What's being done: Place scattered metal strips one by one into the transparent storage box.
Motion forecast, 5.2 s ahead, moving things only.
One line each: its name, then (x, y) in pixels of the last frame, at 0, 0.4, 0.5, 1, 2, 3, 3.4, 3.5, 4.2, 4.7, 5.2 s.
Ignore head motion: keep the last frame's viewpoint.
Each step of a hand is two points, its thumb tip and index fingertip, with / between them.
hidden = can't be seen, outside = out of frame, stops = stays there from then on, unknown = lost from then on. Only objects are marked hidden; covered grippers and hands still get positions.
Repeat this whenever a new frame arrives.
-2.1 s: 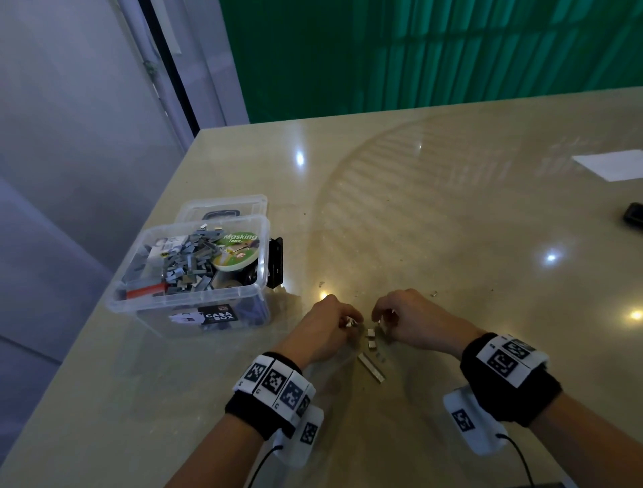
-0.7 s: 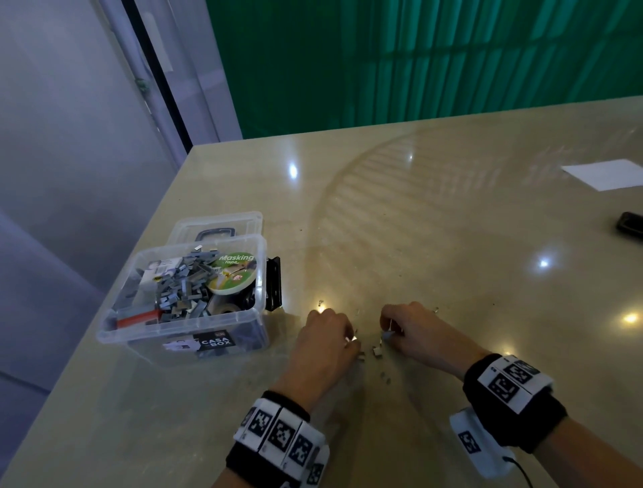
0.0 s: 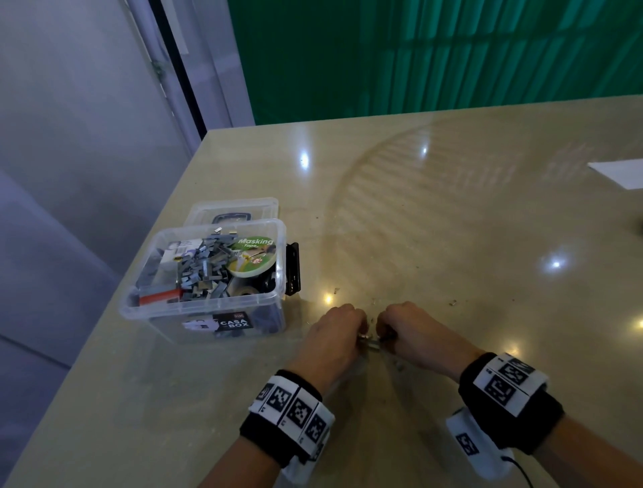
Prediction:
bunch of metal staple strips: (366, 341) (370, 343) (373, 342) (369, 337) (365, 323) (298, 261) (176, 266) hidden hidden hidden hidden
short silver staple strips: (381, 339) (383, 329) (384, 321) (377, 305) (386, 302) (334, 250) (204, 238) (194, 249) (206, 243) hidden hidden
left hand: (363, 338)/(367, 331) (362, 336)/(361, 331) (363, 334)/(365, 333) (362, 341)/(363, 335) (363, 331)/(363, 316) (301, 263)/(298, 259) (187, 268)/(180, 269) (192, 268)/(188, 272) (202, 253)/(208, 251) (328, 244)/(330, 236) (336, 331)/(338, 312)
right hand: (389, 338)/(388, 341) (389, 333)/(382, 332) (388, 325)/(380, 321) (380, 309)/(372, 306) (389, 304)/(382, 300) (339, 257)/(332, 255) (217, 244)/(207, 247) (208, 246)/(199, 249) (228, 242)/(209, 243) (344, 264)/(338, 260) (392, 308)/(383, 304)

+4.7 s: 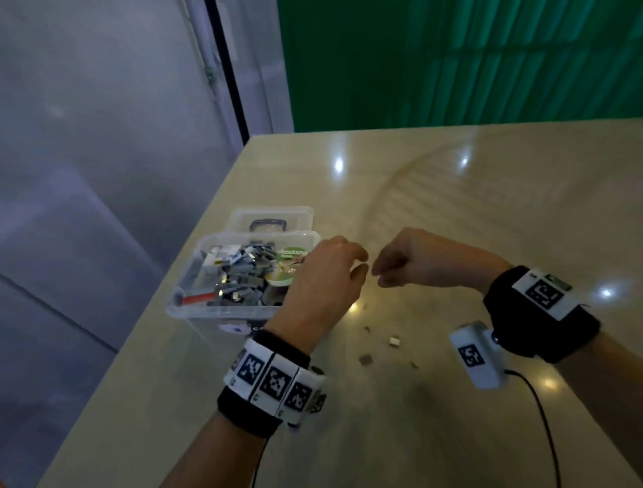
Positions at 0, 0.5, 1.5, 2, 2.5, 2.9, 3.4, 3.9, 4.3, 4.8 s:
small gray staple strip: (366, 359) hidden hidden (385, 353) hidden hidden hidden hidden hidden hidden
small shiny staple strip: (395, 342) (395, 342) (395, 342) (395, 342) (408, 360) (419, 347) (284, 276) (237, 255) hidden hidden
left hand: (369, 266)/(371, 257) (367, 350)/(370, 331) (367, 349)/(368, 340) (386, 360)/(389, 357) (383, 350)/(383, 346) (395, 344)/(392, 337) (251, 270)/(254, 271) (233, 278)/(239, 269) (268, 252)/(270, 246) (395, 330)/(396, 324)
right hand: (383, 286)/(377, 280) (427, 333)/(417, 327) (410, 347)/(388, 345) (408, 374)/(422, 362) (403, 354)/(403, 353) (408, 348)/(411, 345) (291, 283)/(293, 282) (255, 254)/(251, 258) (300, 254)/(295, 257) (417, 336)/(413, 340)

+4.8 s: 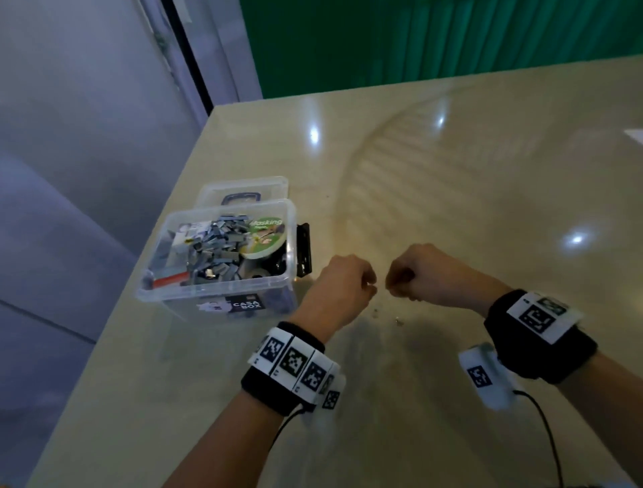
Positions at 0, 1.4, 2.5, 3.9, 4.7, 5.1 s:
left hand: (375, 288)/(376, 283) (379, 328)/(383, 328) (383, 331)/(382, 332) (198, 252)/(202, 251) (393, 316)/(395, 308) (419, 333)/(420, 333)
right hand: (397, 292)/(393, 296) (425, 338)/(421, 337) (417, 350)/(406, 338) (221, 227)/(211, 226) (440, 321)/(438, 321) (445, 324)/(445, 325)

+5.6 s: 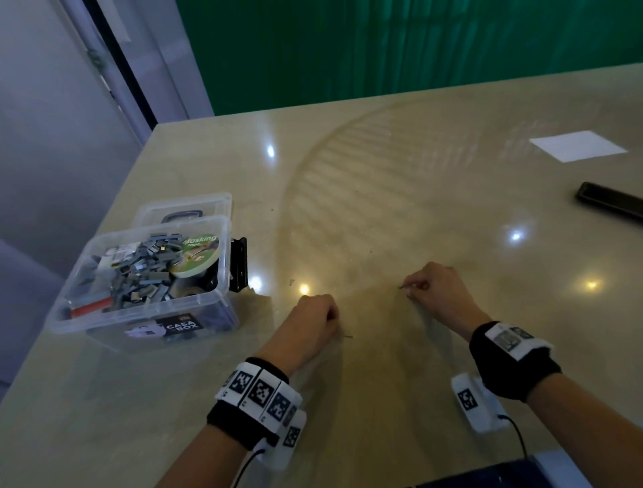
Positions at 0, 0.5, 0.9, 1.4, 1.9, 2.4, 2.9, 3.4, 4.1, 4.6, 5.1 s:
left hand: (334, 316)/(338, 318) (353, 335)/(353, 332) (330, 310)/(336, 310) (290, 292)/(295, 296) (316, 313)/(329, 312) (308, 287)/(317, 281) (160, 243)/(172, 244) (100, 262)/(110, 255) (290, 263)/(302, 258) (326, 343)/(328, 333) (328, 338)/(328, 329)
right hand: (411, 290)/(403, 292) (393, 296)/(392, 297) (380, 283)/(382, 290) (385, 243)/(378, 249) (371, 258)/(370, 257) (359, 263)/(362, 273) (242, 238)/(236, 241) (164, 232)/(152, 235) (308, 266)/(315, 269) (348, 330)/(348, 326) (352, 321)/(338, 326)

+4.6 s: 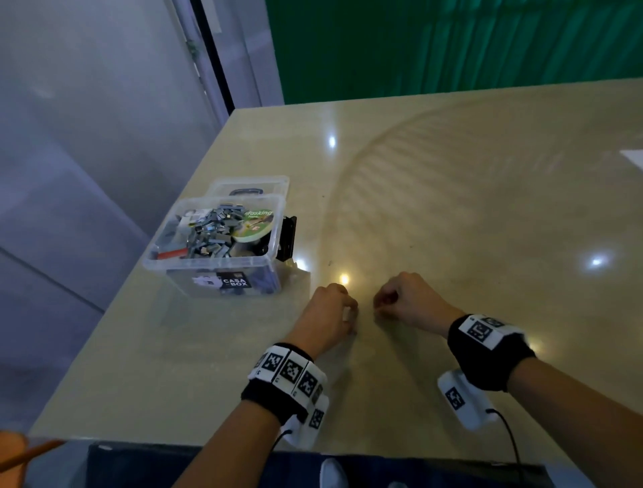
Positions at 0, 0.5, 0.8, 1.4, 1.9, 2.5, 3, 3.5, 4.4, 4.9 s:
left hand: (353, 321)/(357, 313) (355, 317)/(357, 310) (354, 316)/(358, 308) (366, 308)/(361, 305) (363, 306)/(356, 306) (366, 312)/(364, 307) (367, 309)/(361, 307) (363, 310)/(357, 315) (336, 310)/(339, 311) (331, 286)/(325, 280)
right hand: (375, 313)/(376, 310) (381, 307)/(366, 308) (379, 309)/(373, 314) (364, 310)/(384, 305) (375, 306)/(380, 302) (370, 313)/(379, 302) (372, 308)/(381, 302) (377, 305)/(379, 301) (374, 313)/(370, 313) (365, 298)/(366, 303)

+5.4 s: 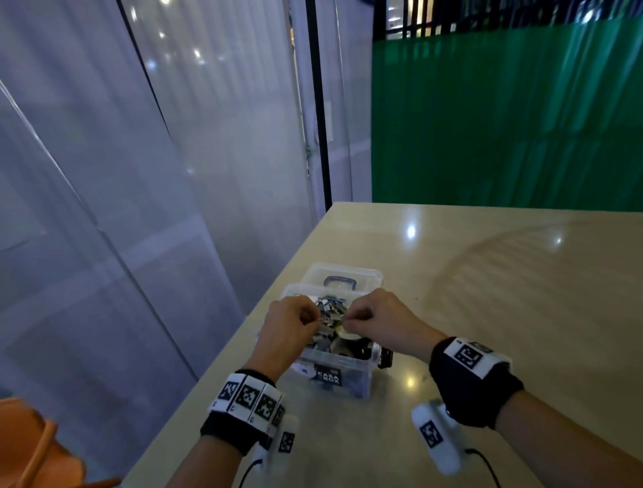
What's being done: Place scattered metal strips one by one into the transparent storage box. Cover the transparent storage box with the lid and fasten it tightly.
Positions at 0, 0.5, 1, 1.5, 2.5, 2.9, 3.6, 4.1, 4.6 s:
transparent box lid with dark handle: (341, 281) (341, 281) (341, 281) (341, 281) (483, 306) (407, 267) (333, 307) (328, 318) (331, 322)
left hand: (317, 323)/(320, 323) (276, 277)/(281, 276) (292, 265)/(290, 276) (302, 266)/(303, 267) (394, 326)/(385, 291) (346, 262)/(347, 257) (282, 297)/(281, 290) (270, 307)/(274, 309) (277, 301)/(275, 303)
right hand: (346, 325)/(348, 333) (366, 281)/(368, 287) (373, 291)/(365, 290) (381, 311)/(374, 311) (495, 268)/(501, 273) (482, 193)/(463, 211) (370, 311)/(387, 299) (368, 315)/(378, 313) (371, 312)/(395, 312)

